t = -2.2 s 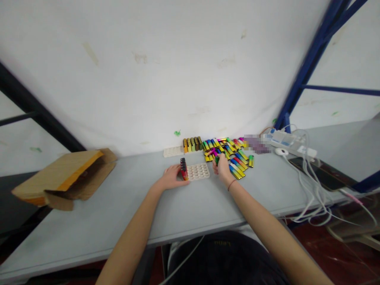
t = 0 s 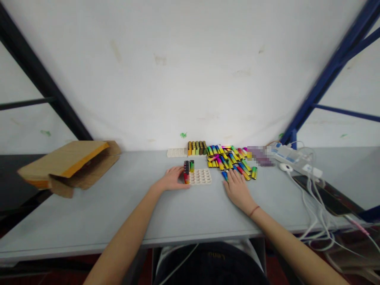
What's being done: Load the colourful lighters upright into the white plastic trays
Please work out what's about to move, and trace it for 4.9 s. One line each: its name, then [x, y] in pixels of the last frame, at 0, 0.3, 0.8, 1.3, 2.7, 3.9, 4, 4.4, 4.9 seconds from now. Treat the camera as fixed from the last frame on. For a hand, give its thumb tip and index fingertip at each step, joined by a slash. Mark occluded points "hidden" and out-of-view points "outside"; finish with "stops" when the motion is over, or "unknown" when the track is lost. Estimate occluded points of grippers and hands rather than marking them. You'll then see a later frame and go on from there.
blue and yellow lighter: [226, 177] [223, 176] [221, 171] [213, 158] [212, 165] [192, 167] stops
silver and yellow lighter: hidden hidden [235, 175] [235, 175] [235, 175] [235, 175] [233, 175] [225, 172] [220, 163]
right hand: [226, 183]/[228, 173] [227, 179]/[225, 179] [219, 173]/[216, 169] [209, 156]/[209, 158] [210, 158]/[210, 166] [206, 168]/[202, 163] [214, 166]/[211, 165] [228, 175]/[225, 174] [214, 164]/[216, 165]

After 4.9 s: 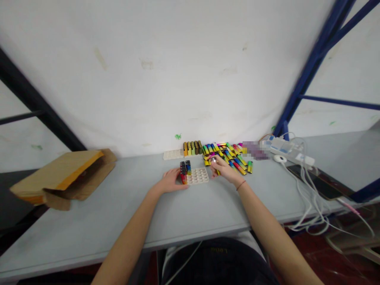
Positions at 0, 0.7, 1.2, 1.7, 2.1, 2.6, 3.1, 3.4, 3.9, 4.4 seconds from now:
silver and yellow lighter: [214, 162] [212, 166] [215, 166] [209, 165] [204, 164] [192, 172] stops
green and yellow lighter: [250, 166] [250, 166] [250, 166] [250, 166] [250, 166] [250, 166] [250, 166] [250, 166] [248, 164] [226, 155]
right hand: [210, 163]/[212, 164] [209, 161]/[210, 169] [216, 158]/[215, 167] unknown

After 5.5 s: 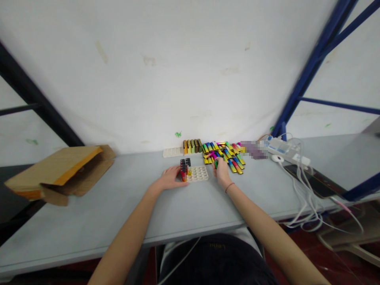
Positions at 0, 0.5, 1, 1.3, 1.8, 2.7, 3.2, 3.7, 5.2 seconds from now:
green and yellow lighter: [216, 164] [214, 162] [211, 161] [195, 169] [192, 173] [189, 171] stops
purple and yellow lighter: hidden hidden hidden hidden hidden [219, 156] [218, 155] [215, 160] [212, 162]

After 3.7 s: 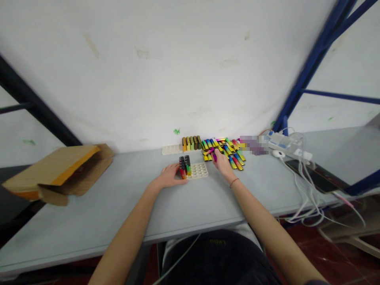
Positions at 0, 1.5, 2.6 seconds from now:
purple and yellow lighter: [214, 157] [212, 159] [191, 171]
right hand: [215, 149]/[215, 162] [212, 152]/[211, 160] [192, 172]/[191, 168]

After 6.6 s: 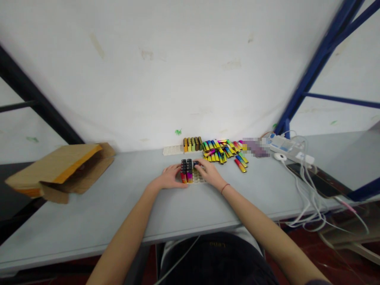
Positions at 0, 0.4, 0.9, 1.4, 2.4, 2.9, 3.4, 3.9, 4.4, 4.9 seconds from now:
red and yellow lighter: [240, 165] [240, 165] [236, 160] [236, 158] [225, 157] [216, 160] [207, 162] [198, 165] [196, 167] [195, 167]
right hand: [195, 166]/[192, 163] [211, 162]/[207, 155] [234, 162]/[239, 158] [234, 160]/[236, 157] [228, 150]/[226, 160] unknown

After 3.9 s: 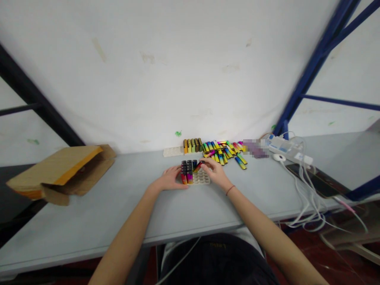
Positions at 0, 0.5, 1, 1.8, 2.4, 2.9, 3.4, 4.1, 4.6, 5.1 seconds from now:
blue and yellow lighter: [240, 162] [240, 162] [237, 160] [217, 162] [217, 162] [218, 161] [213, 161] [197, 170] stops
right hand: [201, 165]/[198, 162] [199, 169]/[193, 166] [237, 163]/[237, 161] [213, 162]/[213, 162] [216, 160]/[214, 165] [220, 155]/[217, 166] [215, 156]/[210, 161] [198, 169]/[196, 166] [224, 156]/[220, 152] [242, 161]/[241, 158]

